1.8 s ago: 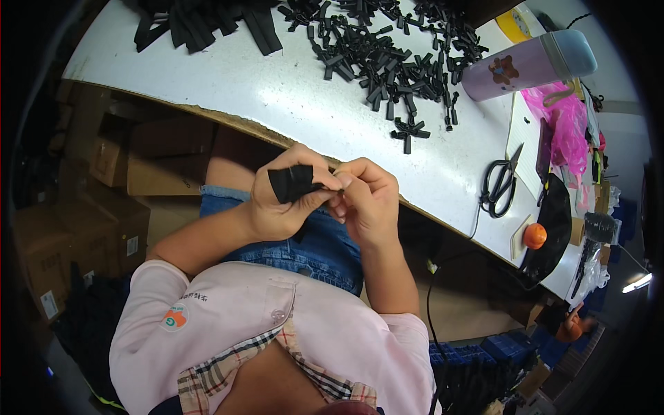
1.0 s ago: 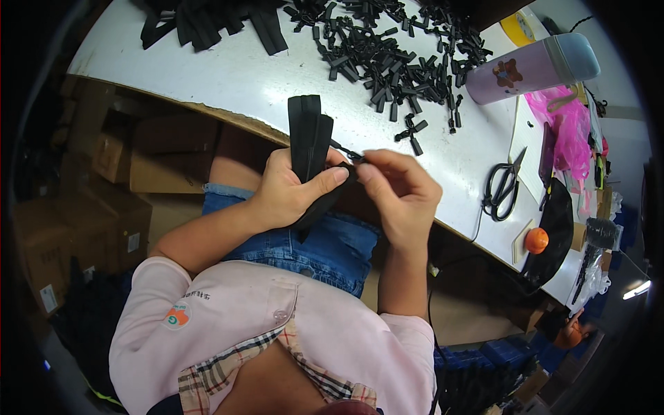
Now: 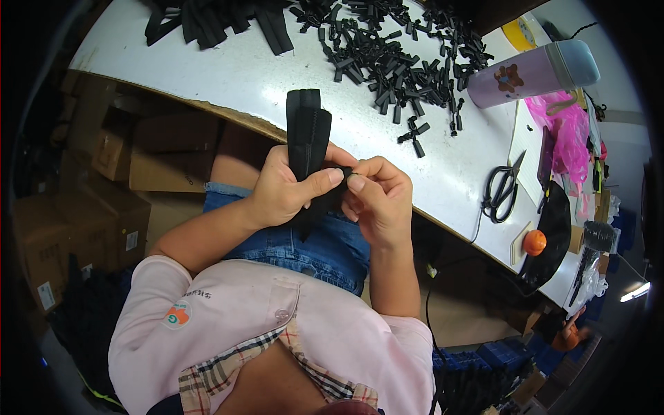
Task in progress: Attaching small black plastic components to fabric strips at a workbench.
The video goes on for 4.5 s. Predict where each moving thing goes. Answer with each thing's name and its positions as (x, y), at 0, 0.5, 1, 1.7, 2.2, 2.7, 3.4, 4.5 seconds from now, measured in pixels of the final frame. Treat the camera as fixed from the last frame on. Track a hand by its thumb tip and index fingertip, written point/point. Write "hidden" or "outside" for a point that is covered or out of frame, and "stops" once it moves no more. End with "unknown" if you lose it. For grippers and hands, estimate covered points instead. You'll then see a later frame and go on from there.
small bunch of black zipper strips: (307, 158) (310, 168) (313, 168) (303, 171) (325, 163) (308, 171) (319, 162) (305, 162)
black zipper slider with pull tab: (412, 134) (412, 134) (412, 134) (412, 134) (412, 134) (412, 134) (410, 135) (357, 168)
left hand: (339, 175)/(348, 166) (340, 180)/(350, 166) (332, 183)/(333, 175) (336, 186)/(337, 182) (341, 185)/(345, 175) (339, 180)/(345, 170) (345, 172)/(347, 172) (338, 177)/(347, 164)
right hand: (354, 177)/(354, 178) (350, 178)/(358, 167) (344, 184)/(350, 173) (343, 193)/(350, 181) (331, 183)/(341, 167) (348, 184)/(344, 179) (397, 149)/(407, 148) (355, 181)/(355, 178)

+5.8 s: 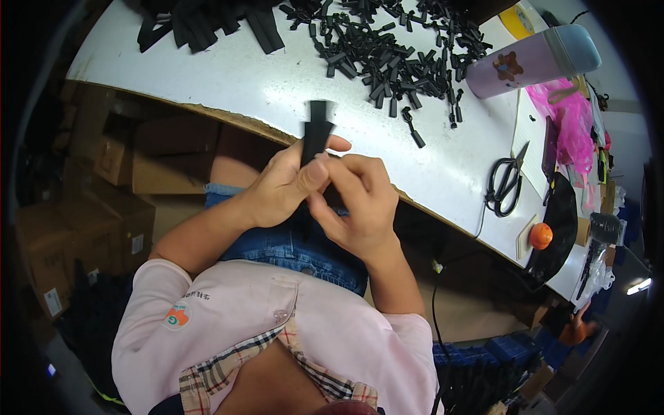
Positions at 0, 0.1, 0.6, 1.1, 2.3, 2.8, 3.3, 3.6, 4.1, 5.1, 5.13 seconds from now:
small bunch of black zipper strips: (313, 150) (315, 152) (294, 176) (309, 158) (301, 164) (297, 160) (298, 161) (298, 163) (295, 149) (283, 159) (284, 160)
black zipper slider with pull tab: (414, 131) (414, 131) (414, 131) (412, 115) (340, 151) (343, 165) hidden hidden hidden hidden hidden
left hand: (325, 165)/(343, 146) (333, 180)/(346, 147) (332, 187)/(332, 178) (334, 167)/(336, 159) (336, 167)/(340, 151) (329, 167)/(338, 152) (334, 170)/(347, 160) (333, 175)/(343, 163) (321, 152)/(325, 155) (300, 131)/(311, 131) (300, 127)/(313, 129)
right hand: (322, 184)/(327, 162) (322, 184)/(324, 167) (339, 180)/(341, 178) (411, 110)/(419, 111) (346, 173)/(354, 163) (347, 174)/(351, 170) (343, 176)/(346, 173) (342, 179)/(341, 179) (321, 191)/(330, 169) (373, 100)/(370, 80) (385, 95)/(381, 74)

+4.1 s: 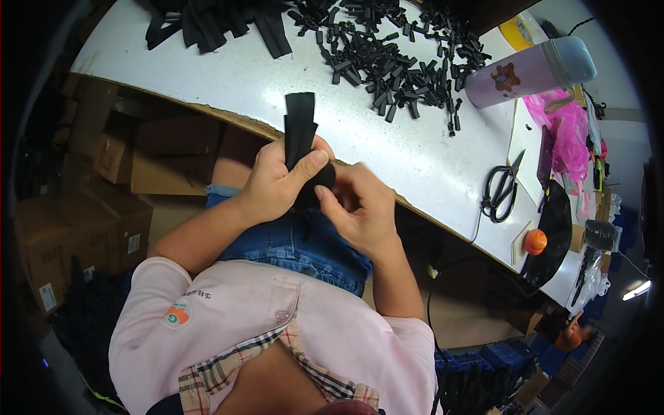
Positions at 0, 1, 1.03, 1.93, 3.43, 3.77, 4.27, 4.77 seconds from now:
small bunch of black zipper strips: (299, 153) (287, 162) (288, 163) (300, 161) (296, 160) (299, 162) (302, 171) (305, 169)
black zipper slider with pull tab: hidden hidden hidden (368, 135) (346, 161) (350, 160) (358, 159) (340, 164)
left hand: (324, 156)/(328, 159) (304, 135)/(315, 135) (305, 131)/(316, 133) (326, 162)/(329, 156) (331, 164)/(340, 153) (334, 177)/(341, 163) (329, 187)/(330, 175) (330, 185)/(333, 176)
right hand: (322, 194)/(332, 173) (375, 107)/(372, 88) (386, 103)/(383, 82) (364, 144)/(370, 137) (339, 173)/(341, 171) (343, 178)/(343, 175) (342, 187)/(350, 175) (339, 184)/(348, 178)

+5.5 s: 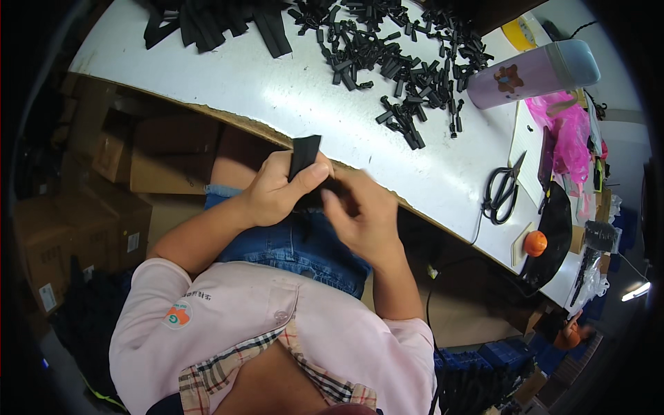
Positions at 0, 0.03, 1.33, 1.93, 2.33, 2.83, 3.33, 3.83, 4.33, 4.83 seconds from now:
small bunch of black zipper strips: (304, 162) (308, 161) (308, 174) (301, 172) (301, 170) (305, 170) (301, 172) (296, 174) (314, 179) (307, 182)
black zipper slider with pull tab: (398, 128) (398, 128) hidden (343, 161) (346, 169) (347, 177) (345, 171) (342, 165) hidden hidden
left hand: (324, 170)/(327, 179) (327, 172)/(330, 182) (336, 171)/(340, 171) (336, 173)/(337, 160) (334, 174)/(343, 161) (339, 179)/(349, 170) (333, 177)/(344, 168) (334, 183)/(338, 177) (324, 168)/(324, 166) (324, 185)/(330, 171)
right hand: (323, 200)/(325, 181) (327, 194)/(332, 174) (389, 137)/(397, 135) (350, 175)/(359, 169) (350, 177)/(351, 175) (350, 182)/(354, 185) (346, 183)/(344, 183) (341, 189)/(348, 185) (321, 192)/(328, 178) (340, 183)/(343, 180)

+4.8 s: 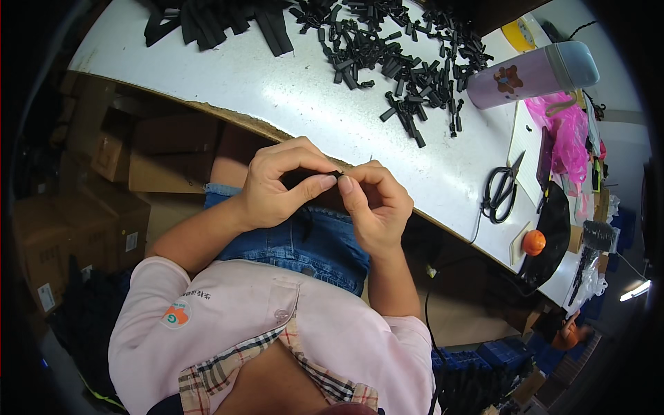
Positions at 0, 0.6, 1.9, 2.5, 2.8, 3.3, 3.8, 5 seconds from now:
small bunch of black zipper strips: (308, 181) (308, 183) (325, 201) (333, 199) (335, 199) (327, 190) stops
left hand: (326, 184)/(331, 170) (328, 178)/(333, 169) (342, 182)/(346, 174) (345, 184)/(354, 159) (342, 182)/(353, 164) (343, 185)/(357, 163) (341, 180)/(352, 165) (337, 182)/(349, 167)
right hand: (342, 182)/(344, 179) (403, 115)/(409, 115) (362, 185)/(361, 172) (363, 184)/(360, 171) (359, 188)/(361, 175) (355, 185)/(363, 178) (352, 183)/(363, 169) (350, 184)/(348, 184)

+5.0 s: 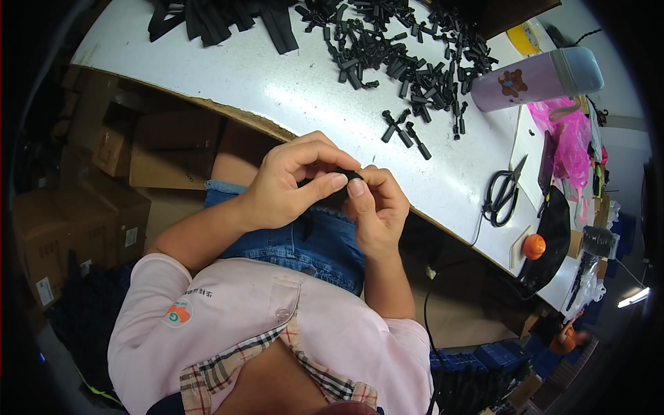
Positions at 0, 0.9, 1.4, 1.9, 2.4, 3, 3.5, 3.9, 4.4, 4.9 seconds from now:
large bundle of black zipper strips: hidden outside outside outside outside outside outside outside (424, 17) (396, 42)
left hand: (341, 181)/(353, 166) (312, 204)/(306, 196) (314, 204)/(307, 195) (301, 185)/(309, 163) (306, 10)/outside (329, 16)/outside outside outside outside (428, 27)/(426, 16)
right hand: (354, 184)/(351, 184) (320, 199)/(331, 190) (278, 96)/(279, 48) outside outside (453, 6)/outside (473, 11)/outside (475, 19)/(475, 9) (411, 24)/(413, 13) (459, 2)/outside

